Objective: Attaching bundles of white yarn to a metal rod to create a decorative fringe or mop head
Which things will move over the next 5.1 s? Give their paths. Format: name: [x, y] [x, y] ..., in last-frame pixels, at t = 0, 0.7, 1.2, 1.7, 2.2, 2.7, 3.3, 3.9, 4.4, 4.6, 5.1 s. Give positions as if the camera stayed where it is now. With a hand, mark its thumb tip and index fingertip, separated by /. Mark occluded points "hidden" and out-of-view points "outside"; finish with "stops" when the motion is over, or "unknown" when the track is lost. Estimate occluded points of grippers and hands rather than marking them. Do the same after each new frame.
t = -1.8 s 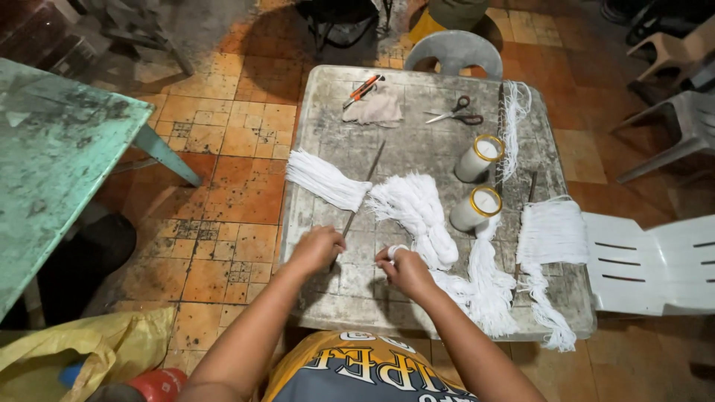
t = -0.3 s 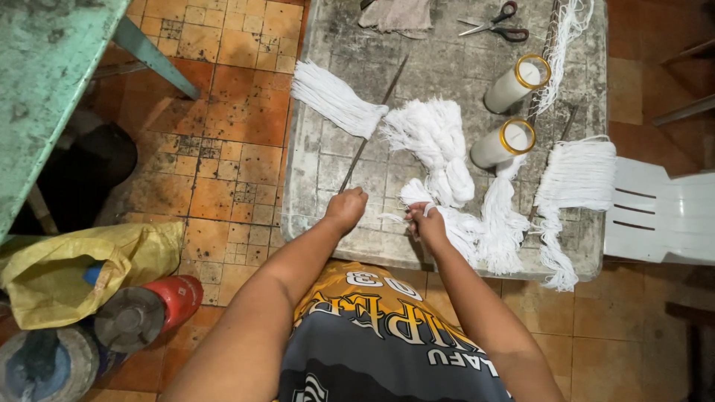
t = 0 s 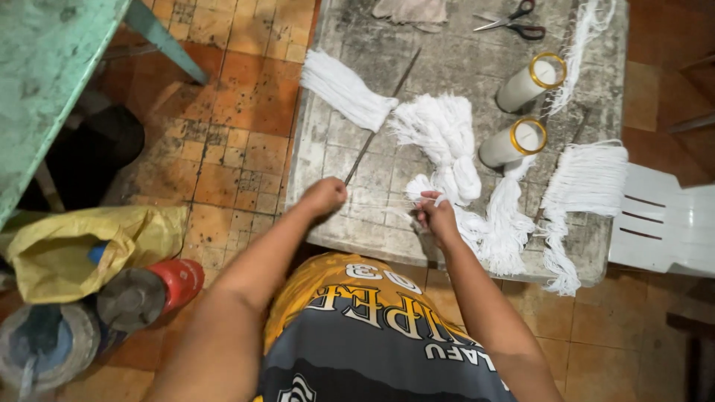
looped white yarn strands: [430, 204] [388, 200] [402, 201] [406, 199] [428, 195] [416, 188] [467, 194] [463, 186] [472, 187] [478, 186] [479, 176]
left hand: [345, 201]/[344, 202] [280, 203]/[278, 203] [291, 205]/[290, 204] [297, 199]/[295, 204] [292, 188]/[289, 185] [365, 165]/[373, 161] [431, 181]/[429, 177] [440, 170]/[439, 161] [446, 179]/[446, 178] [447, 173]/[446, 172] [448, 170]/[449, 163]
right hand: [422, 201]/[422, 195] [381, 205]/[376, 198] [402, 202]/[397, 197] [401, 202]/[396, 198] [408, 196]/[414, 183] [391, 188]/[396, 162] [439, 183]/[469, 157] [442, 175]/[443, 174] [450, 177]/[448, 176] [451, 176]/[457, 173] [487, 168]/[480, 175]

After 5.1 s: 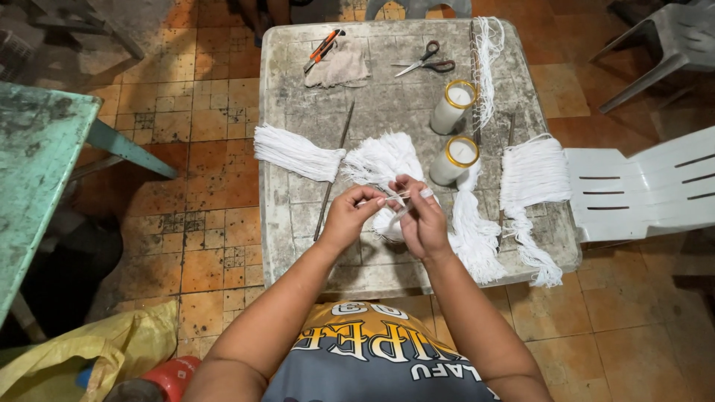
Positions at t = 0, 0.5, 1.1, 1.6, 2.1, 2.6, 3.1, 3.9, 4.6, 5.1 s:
looped white yarn strands: [411, 198] [436, 199] [441, 226] [418, 245] [360, 220] [389, 255] [386, 260] [378, 260] [388, 245] [367, 235]
small knotted white yarn bundle: [456, 246] [456, 246] [424, 232] [436, 236] [419, 250] stops
left hand: [384, 200]/[384, 193] [410, 210]/[411, 207] [385, 239]/[378, 234] [311, 161]/[314, 163] [340, 209]/[335, 210] [296, 227]/[293, 229] [302, 253]/[297, 255] [305, 258]/[302, 259] [299, 247]/[295, 247] [317, 222]/[324, 215]
right hand: [414, 190]/[411, 196] [415, 222]/[451, 147] [414, 236]/[427, 227] [399, 267]/[410, 231] [342, 228]/[343, 210] [384, 230]/[382, 231] [397, 229]/[395, 230] [388, 231]/[386, 232] [399, 213]/[394, 213] [350, 246]/[353, 241]

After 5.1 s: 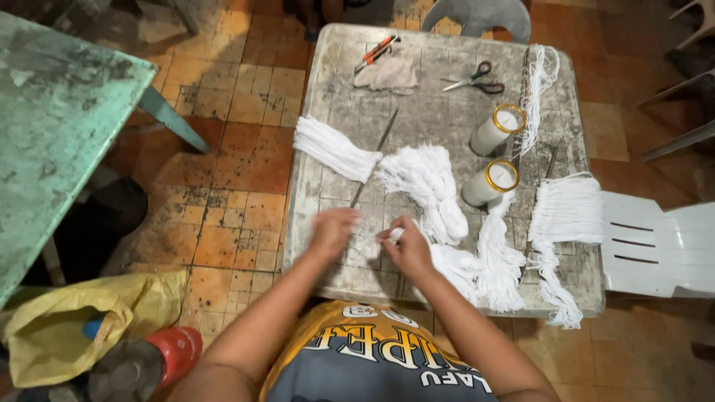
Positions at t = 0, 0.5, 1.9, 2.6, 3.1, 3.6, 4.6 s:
looped white yarn strands: [397, 234] [422, 230] [439, 221] [424, 229] [564, 236] [450, 253] [405, 227]
small knotted white yarn bundle: [451, 264] [451, 264] [451, 264] [451, 264] [451, 264] [465, 257] [458, 261]
left hand: [349, 214]/[356, 209] [389, 228]/[388, 226] [408, 218]/[408, 217] [421, 217]/[422, 211] [419, 241]/[419, 237] [401, 239]/[397, 237] [369, 207]/[365, 207]
right hand: [378, 243]/[381, 239] [394, 227]/[396, 221] [411, 216]/[416, 210] [428, 232]/[416, 198] [558, 226]/[564, 200] [423, 269]/[442, 240] [379, 232]/[379, 226]

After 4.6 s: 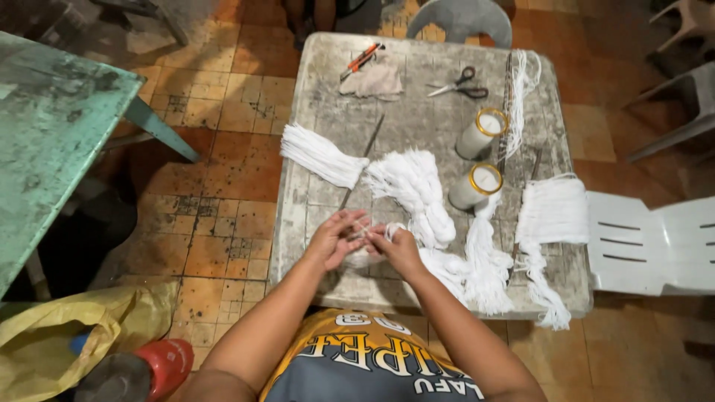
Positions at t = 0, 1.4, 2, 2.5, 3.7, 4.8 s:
looped white yarn strands: [391, 231] [402, 271] [397, 269] [400, 267] [398, 239] [428, 220]
left hand: [354, 213]/[350, 212] [294, 246]/[293, 245] [318, 256]/[314, 257] [322, 260]/[320, 255] [396, 228]/[396, 221] [399, 215]/[397, 209]
right hand: [365, 237]/[365, 232] [411, 249]/[408, 250] [407, 246]/[404, 246] [416, 237]/[413, 239] [402, 223]/[396, 228] [403, 215]/[405, 213]

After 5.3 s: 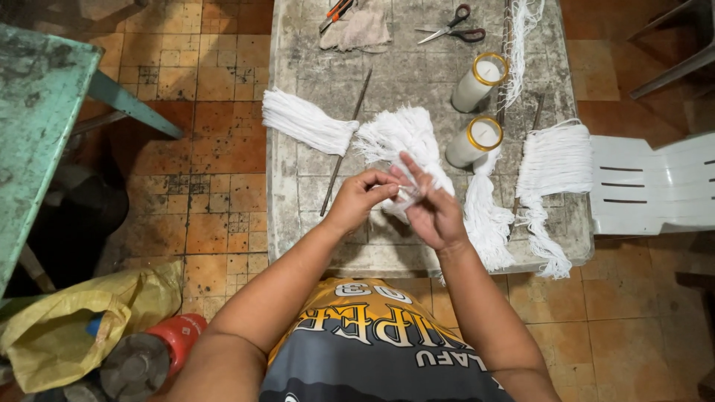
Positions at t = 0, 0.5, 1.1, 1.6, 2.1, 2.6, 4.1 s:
looped white yarn strands: [413, 192] [529, 189] [432, 229] [428, 230] [422, 229] [368, 194] [380, 241]
small knotted white yarn bundle: [443, 226] [443, 226] [450, 222] [449, 220] [438, 223] [428, 239] [428, 239]
left hand: [400, 188]/[401, 180] [400, 204]/[399, 201] [389, 204]/[387, 199] [391, 199]/[389, 198] [277, 142]/[273, 144] [343, 209]/[343, 203] [324, 228]/[320, 235]
right hand: [428, 185]/[422, 196] [518, 180]/[520, 154] [410, 246]/[424, 214] [410, 250]/[419, 221] [405, 249]/[415, 226] [346, 208]/[341, 187] [395, 210]/[392, 212]

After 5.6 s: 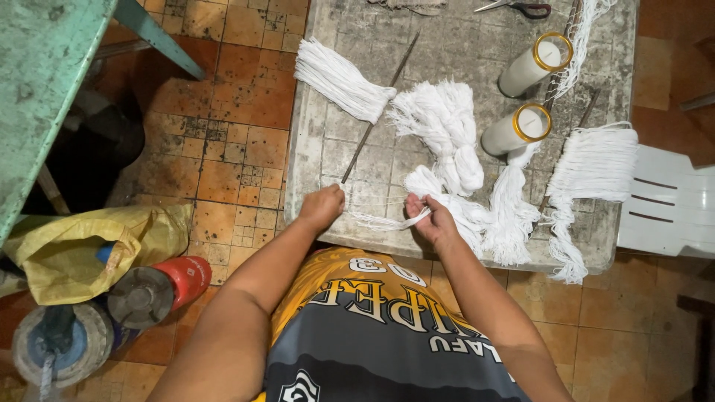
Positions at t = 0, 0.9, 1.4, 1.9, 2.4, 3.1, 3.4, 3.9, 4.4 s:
looped white yarn strands: [400, 223] [420, 191] [455, 190] [413, 218] [459, 178] [459, 175] [430, 190] [431, 207] [451, 181]
left hand: [343, 206]/[338, 206] [404, 181]/[416, 176] [419, 185]/[418, 181] [421, 169]/[420, 163] [428, 181]/[426, 176] [429, 172]/[428, 164] [430, 173]/[431, 167] [435, 196]/[432, 191] [437, 186]/[447, 188]
right hand: [426, 195]/[422, 197] [392, 193]/[407, 188] [422, 184]/[424, 180] [424, 177]/[424, 176] [434, 172]/[433, 174] [465, 164]/[450, 159] [404, 221]/[406, 213] [415, 228]/[411, 222] [450, 173]/[449, 179]

